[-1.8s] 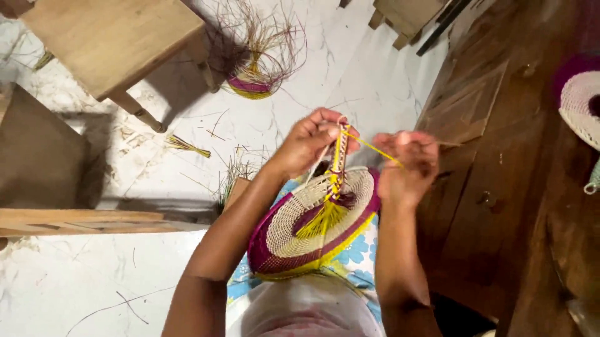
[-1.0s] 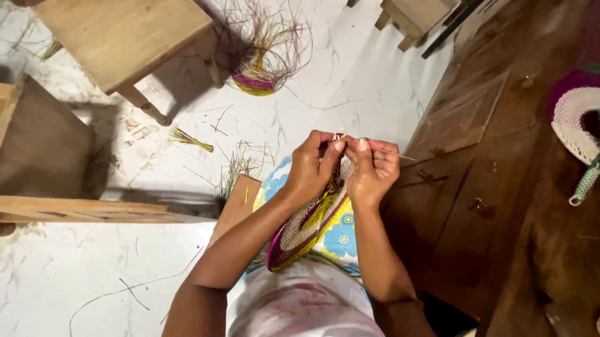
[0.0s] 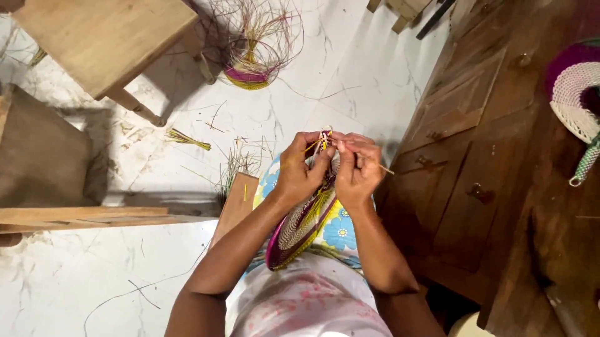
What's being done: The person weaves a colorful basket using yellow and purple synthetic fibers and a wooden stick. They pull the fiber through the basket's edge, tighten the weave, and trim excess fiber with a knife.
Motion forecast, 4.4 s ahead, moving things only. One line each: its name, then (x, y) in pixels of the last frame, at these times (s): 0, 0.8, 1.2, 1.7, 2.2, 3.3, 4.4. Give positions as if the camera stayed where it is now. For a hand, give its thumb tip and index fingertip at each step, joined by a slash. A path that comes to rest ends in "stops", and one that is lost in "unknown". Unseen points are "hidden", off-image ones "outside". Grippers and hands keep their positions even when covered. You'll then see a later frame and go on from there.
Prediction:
purple, cream and yellow woven fan: (305, 219) (300, 210) (295, 205) (299, 209) stops
thin wooden stick: (370, 160) (354, 126) (361, 128) (364, 126) (366, 126) (365, 133) (364, 133)
left hand: (332, 149)/(324, 137) (302, 138)/(313, 138) (316, 148)/(322, 140) (320, 141)/(313, 139) (296, 142)/(291, 149) (301, 145)/(297, 149) (308, 138)/(304, 147)
right hand: (342, 141)/(345, 147) (333, 127)/(340, 125) (328, 129)/(336, 135) (335, 126)/(341, 130) (344, 129)/(346, 130) stops

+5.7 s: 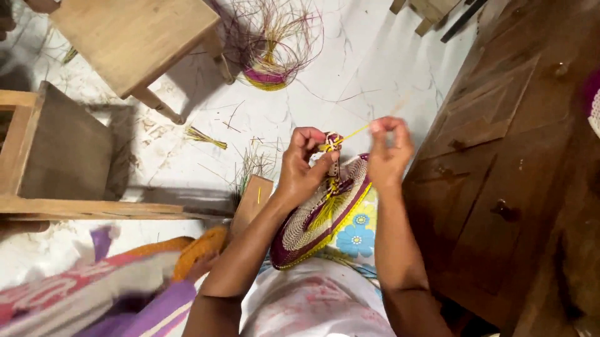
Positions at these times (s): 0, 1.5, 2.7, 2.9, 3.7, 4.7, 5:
purple, cream and yellow woven fan: (323, 211) (357, 207) (359, 211) (359, 211) (362, 211) (332, 224) (326, 226)
thin wooden stick: (392, 114) (431, 147) (439, 155) (441, 157) (442, 165) (413, 170) (402, 169)
left hand: (335, 155)/(320, 139) (305, 188)/(305, 184) (310, 152)/(291, 139) (311, 177)/(309, 167) (299, 145)/(284, 123) (320, 155)/(323, 152) (370, 161)/(376, 147)
right hand: (376, 123)/(377, 125) (404, 157)/(407, 160) (408, 164)/(409, 165) (409, 165)/(411, 167) (412, 169)/(413, 171) (378, 191)/(381, 187) (371, 191)/(374, 188)

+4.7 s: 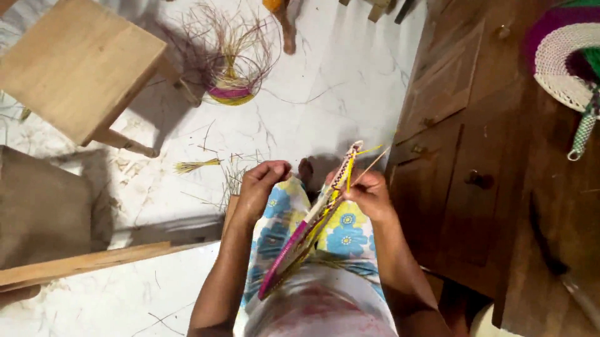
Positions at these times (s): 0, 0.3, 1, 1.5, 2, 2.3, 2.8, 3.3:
purple, cream and yellow woven fan: (302, 236) (300, 237) (302, 239) (305, 233) (320, 231) (327, 230) (328, 226) (334, 224)
thin wooden stick: (370, 166) (363, 165) (363, 165) (364, 156) (388, 155) (401, 159) stops
unfinished weaving with loose fibers: (231, 82) (231, 82) (231, 82) (231, 82) (231, 82) (231, 82) (243, 81) (237, 101)
left hand: (282, 167)/(285, 163) (325, 166)/(329, 151) (338, 168)/(342, 156) (334, 149)/(338, 145) (252, 130)/(254, 135) (253, 110)/(215, 97) (250, 71)/(228, 61) (221, 94)/(216, 92)
right hand: (340, 193)/(344, 188) (337, 193)/(341, 190) (339, 194)/(341, 191) (340, 185)/(340, 184) (367, 183)/(366, 185) (379, 187)/(375, 186) stops

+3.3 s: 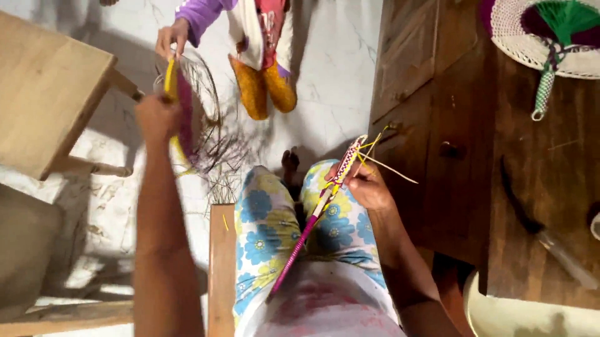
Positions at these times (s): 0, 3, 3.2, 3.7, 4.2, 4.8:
purple, cream and yellow woven fan: (309, 227) (292, 228) (290, 228) (286, 231) (290, 228) (297, 230)
thin wooden stick: (369, 152) (341, 149) (334, 152) (336, 147) (383, 158) (371, 177)
unfinished weaving with loose fibers: (183, 117) outside stops
left hand: (174, 105)/(167, 104) outside (141, 289)/(127, 271) (317, 167)/(292, 136) (315, 157)/(309, 148) (310, 155)/(317, 149)
right hand: (350, 183)/(345, 182) (330, 166)/(331, 166) (321, 169)/(324, 170) (306, 181)/(312, 178) (350, 155)/(351, 152) (347, 161)/(356, 166)

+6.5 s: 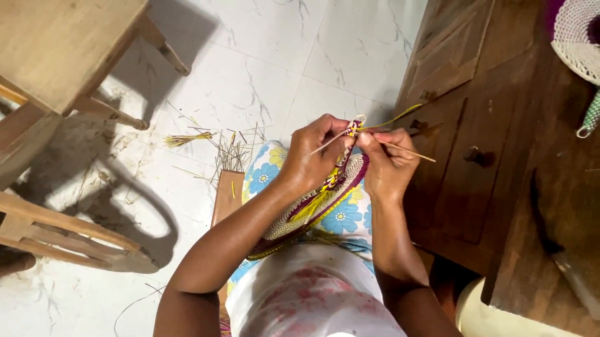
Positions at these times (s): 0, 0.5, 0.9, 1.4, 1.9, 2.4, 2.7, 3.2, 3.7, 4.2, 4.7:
purple, cream and yellow woven fan: (313, 204) (309, 206) (302, 211) (302, 212) (303, 211) (302, 214) (301, 214) (299, 219) (300, 208) stops
thin wooden stick: (401, 149) (393, 146) (397, 147) (399, 147) (397, 144) (397, 152) (395, 155) (395, 153) (412, 156) (402, 114) (435, 102)
left hand: (352, 140)/(349, 130) (347, 145)/(345, 126) (345, 140)/(360, 134) (351, 148)/(360, 152) (351, 148)/(348, 142) (341, 147)/(339, 145) (340, 148)/(338, 145) (341, 149)/(337, 143) (346, 146)/(347, 111) (347, 146)/(339, 125) (339, 147)/(331, 129)
right hand: (363, 135)/(376, 139) (358, 134)/(370, 135) (367, 136)/(368, 137) (370, 141)/(366, 138) (373, 140)/(368, 139) (378, 143)/(371, 143) (375, 144)/(368, 144) (381, 147)/(376, 146) (386, 141)/(385, 142) (356, 135)/(356, 127) (394, 114)/(391, 118)

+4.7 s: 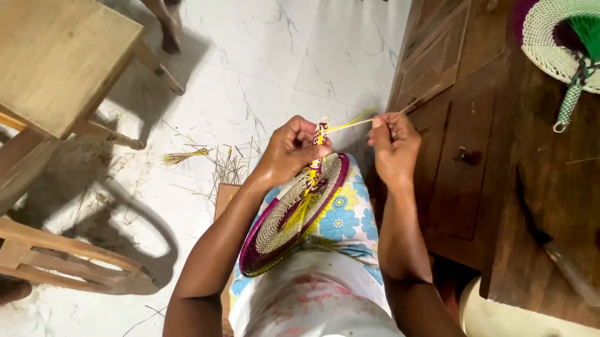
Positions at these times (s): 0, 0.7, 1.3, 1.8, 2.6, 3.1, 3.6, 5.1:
purple, cream and yellow woven fan: (295, 213) (301, 197) (309, 201) stops
thin wooden stick: (412, 104) outside (589, 155) stops
curved knife: (547, 243) (547, 243) (547, 243) (557, 278) (425, 199) (387, 145) (393, 140) (393, 141)
left hand: (330, 152)/(321, 136) (291, 129)/(279, 122) (324, 143)/(333, 124) (340, 139)/(335, 125) (327, 120)/(328, 110) (306, 104)/(318, 110) (294, 96)/(312, 111) (335, 131)/(326, 137)
right hand: (379, 118)/(377, 122) (596, 169)/outside (526, 231)/(557, 223) outside/(566, 245) (406, 198)/(400, 189) (368, 152)/(371, 120) (370, 144)/(362, 128) (356, 136)/(355, 125)

